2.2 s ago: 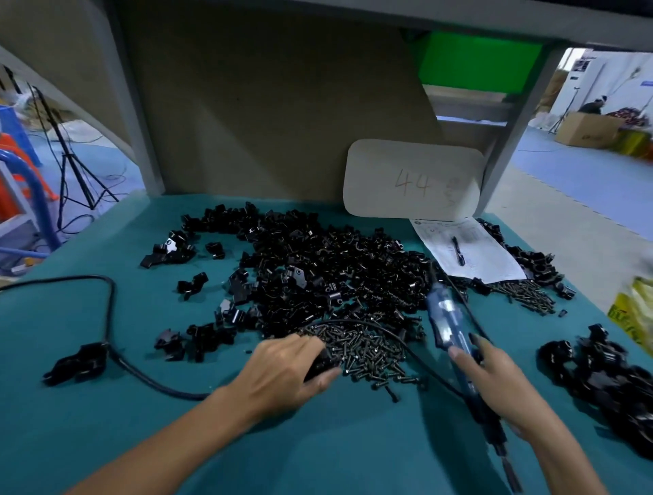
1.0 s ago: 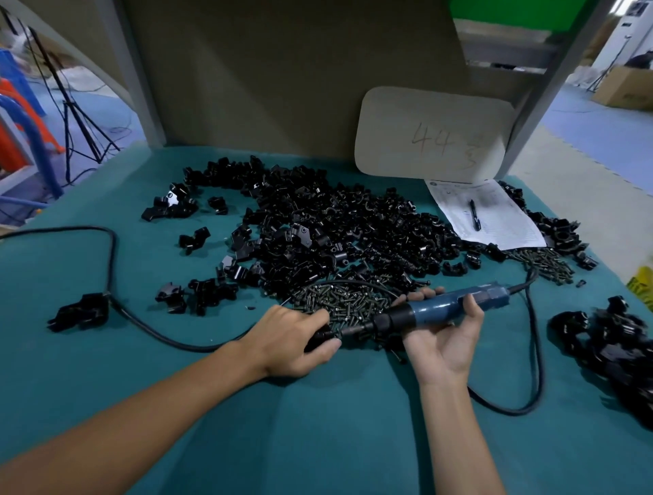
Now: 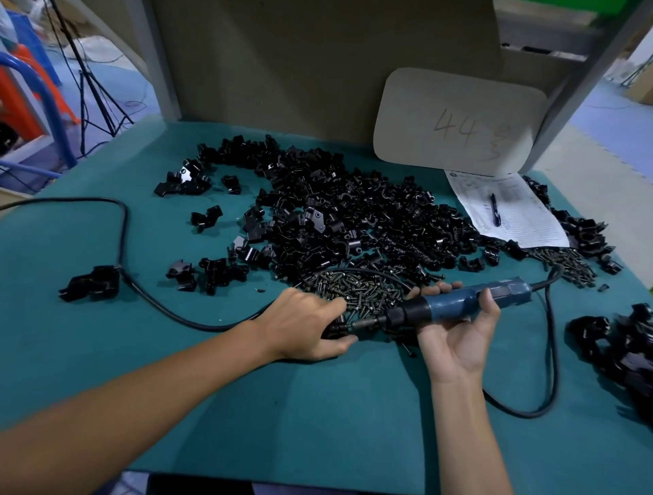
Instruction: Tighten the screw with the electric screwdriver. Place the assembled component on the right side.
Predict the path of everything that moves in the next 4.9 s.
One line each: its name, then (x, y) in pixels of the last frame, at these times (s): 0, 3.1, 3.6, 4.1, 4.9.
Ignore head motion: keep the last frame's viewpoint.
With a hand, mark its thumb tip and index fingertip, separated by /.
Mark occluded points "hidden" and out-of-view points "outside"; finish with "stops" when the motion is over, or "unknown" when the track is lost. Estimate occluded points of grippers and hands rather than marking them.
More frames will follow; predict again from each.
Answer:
blue electric screwdriver: (441, 307) (471, 282) stops
black plastic clamp assembly: (335, 329) (601, 329) hidden hidden hidden
left hand: (352, 333)/(324, 319) (350, 242)/(347, 221) unknown
right hand: (479, 287)/(458, 285) (573, 311)/(616, 315) unknown

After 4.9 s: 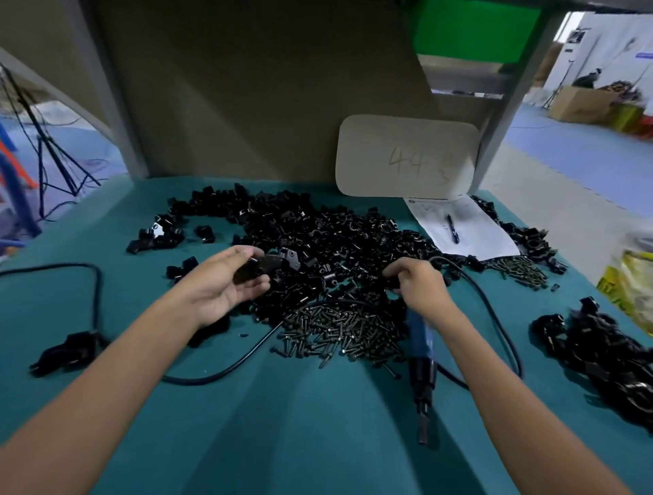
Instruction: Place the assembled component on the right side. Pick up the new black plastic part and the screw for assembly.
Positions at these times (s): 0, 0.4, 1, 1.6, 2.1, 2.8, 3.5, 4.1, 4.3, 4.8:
black plastic bracket: (255, 268) (314, 284) (325, 283) (336, 285) (334, 279) (330, 282) (315, 298) (299, 328) stops
small black clamp cap: (393, 280) (346, 279) (353, 288) (354, 279) (349, 275) (348, 277) (332, 290) (313, 315) stops
left hand: (254, 250)/(264, 257) (325, 279)/(320, 273) (340, 293)/(340, 281) (345, 289)/(343, 273) (350, 284)/(345, 266) (355, 293)/(348, 269) (334, 303)/(325, 283) (317, 334)/(306, 307) stops
right hand: (408, 276)/(386, 279) (355, 282)/(348, 275) (358, 280)/(353, 273) (352, 277)/(341, 267) (355, 275)/(344, 264) (353, 280)/(347, 273) (349, 299)/(341, 295) (340, 314)/(336, 318) (338, 311)/(330, 310) (332, 315)/(323, 315)

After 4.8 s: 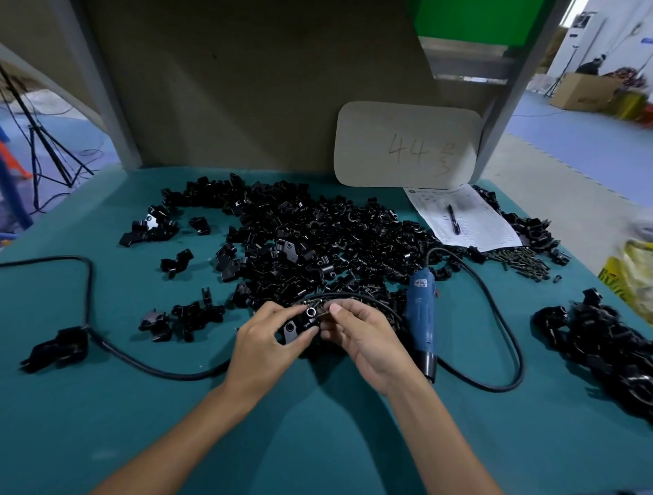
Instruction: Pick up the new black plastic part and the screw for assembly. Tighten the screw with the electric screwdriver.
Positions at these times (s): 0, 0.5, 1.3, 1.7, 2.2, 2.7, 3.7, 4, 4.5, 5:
blue electric screwdriver: (421, 332) (421, 332) (421, 332) (419, 303) (446, 314) (427, 306) (421, 303) (416, 308) stops
black plastic bracket: (298, 326) (299, 324) (300, 327) (299, 328) (305, 331) (311, 343) stops
small black clamp cap: (311, 312) (312, 313) (314, 315) (314, 316) (320, 319) (329, 332) stops
left hand: (315, 330)/(306, 303) (318, 332)/(308, 303) (315, 332)/(308, 304) (320, 334)/(311, 305) (325, 336)/(316, 307) (331, 349)/(324, 321) stops
right hand: (330, 308)/(321, 308) (327, 308)/(318, 310) (323, 307)/(328, 324) (393, 308)/(419, 295) (455, 292)/(442, 287) (463, 284)/(438, 280) (448, 285)/(429, 280) (449, 286)/(426, 287) (443, 286)/(422, 287) (442, 285)/(420, 285)

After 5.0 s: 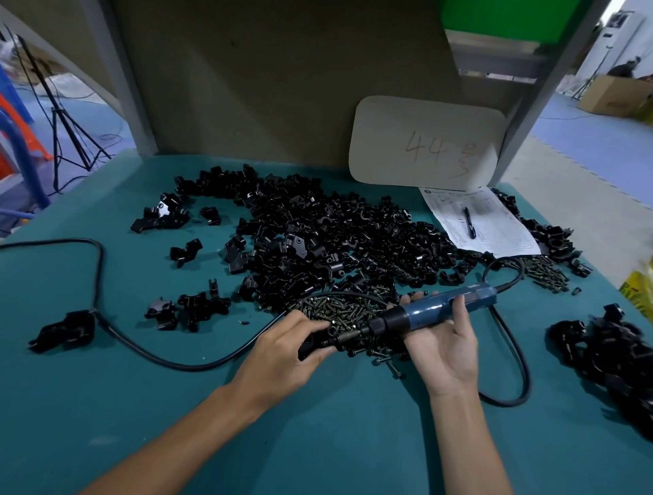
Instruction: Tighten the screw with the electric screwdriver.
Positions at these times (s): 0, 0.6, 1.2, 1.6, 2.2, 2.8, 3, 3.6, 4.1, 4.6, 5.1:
blue electric screwdriver: (422, 313) (421, 314) (422, 309) (457, 309) (455, 352) stops
black plastic bracket: (315, 342) (315, 342) (314, 340) (291, 290) (287, 294) (308, 325) (314, 330) (316, 329) (319, 334) (334, 326) (350, 327)
metal screw: hidden hidden hidden hidden hidden (351, 326) (340, 318) (334, 316) (331, 322) (346, 316) hidden
left hand: (333, 350)/(328, 321) (333, 350)/(328, 322) (334, 345)/(325, 324) (287, 273)/(300, 276) (305, 287)/(295, 295) (324, 323)/(319, 297) (330, 332)/(324, 300) (330, 331)/(323, 299) (333, 336)/(326, 303) (347, 329)/(341, 310) (360, 326)/(350, 312)
right hand: (455, 292)/(432, 290) (452, 293)/(427, 289) (459, 291)/(430, 286) (487, 282)/(464, 283) (361, 343)/(371, 336) (359, 327)/(354, 325) (352, 317)/(341, 310) (343, 315)/(332, 309) (334, 318)/(331, 325) (346, 311)/(357, 330) (356, 307)/(377, 335)

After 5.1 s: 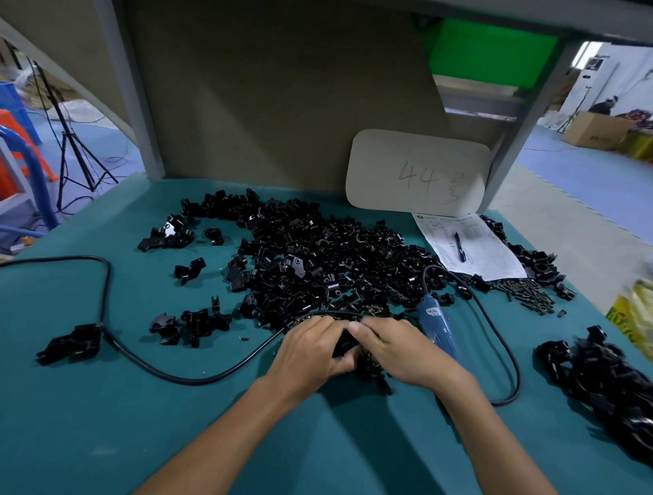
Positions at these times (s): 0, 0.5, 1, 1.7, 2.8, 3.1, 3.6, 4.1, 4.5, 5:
blue electric screwdriver: (439, 335) (439, 335) (451, 371) (427, 312) (408, 325) (406, 326) (407, 326) (408, 325) (409, 316) (413, 321)
black plastic bracket: (345, 343) (322, 345) (352, 275) (310, 335) (313, 349) (312, 350) (311, 349) (310, 346) stops
left hand: (355, 342)/(345, 329) (327, 342)/(318, 337) (363, 267)/(356, 284) (318, 337)/(308, 326) (325, 354)/(302, 346) (328, 354)/(313, 337) (329, 353)/(314, 336) (329, 349)/(306, 342) (325, 342)/(303, 341) (325, 343)/(303, 342)
right hand: (351, 324)/(371, 350) (327, 325)/(337, 349) (416, 299)/(426, 301) (446, 308)/(433, 307) (437, 311)/(408, 305) (436, 313)/(408, 307) (435, 312)/(407, 306) (435, 313)/(410, 304) (449, 309)/(423, 297) (442, 315)/(416, 303)

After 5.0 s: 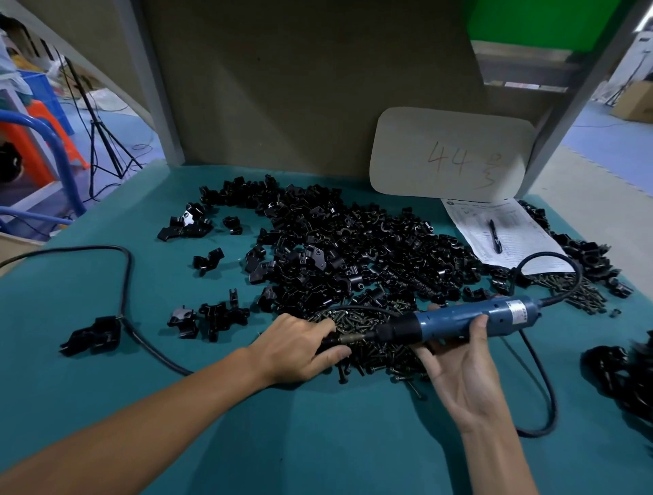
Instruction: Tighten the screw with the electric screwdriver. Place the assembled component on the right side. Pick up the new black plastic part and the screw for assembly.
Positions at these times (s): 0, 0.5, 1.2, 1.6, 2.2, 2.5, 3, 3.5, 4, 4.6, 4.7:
blue electric screwdriver: (445, 322) (450, 312) (463, 341) (455, 380) stops
black plastic bracket: (329, 342) (330, 320) (380, 289) (439, 324) outside hidden hidden hidden hidden hidden hidden
black plastic bracket: hidden hidden hidden hidden hidden hidden (269, 261) (295, 259) (323, 273) (342, 294) (345, 291)
small black clamp cap: hidden hidden hidden hidden hidden hidden hidden (398, 267) (382, 309) (383, 301) (375, 295)
left hand: (347, 343)/(324, 340) (346, 317)/(321, 340) (406, 285)/(372, 301) (467, 352)/(451, 317) (294, 291)/(280, 261) (285, 299)/(279, 278) (283, 260)/(278, 263) (312, 269)/(308, 247) (344, 294)/(346, 262) (360, 311)/(352, 281) (361, 310)/(355, 286)
right hand: (479, 315)/(448, 301) (489, 309)/(441, 297) (448, 330)/(476, 340) (459, 320)/(452, 302) outside (625, 354)/(646, 345) (377, 289)/(371, 282) (391, 263)/(391, 267) (386, 306)/(379, 297) (390, 290)/(378, 278) (387, 291)/(374, 275)

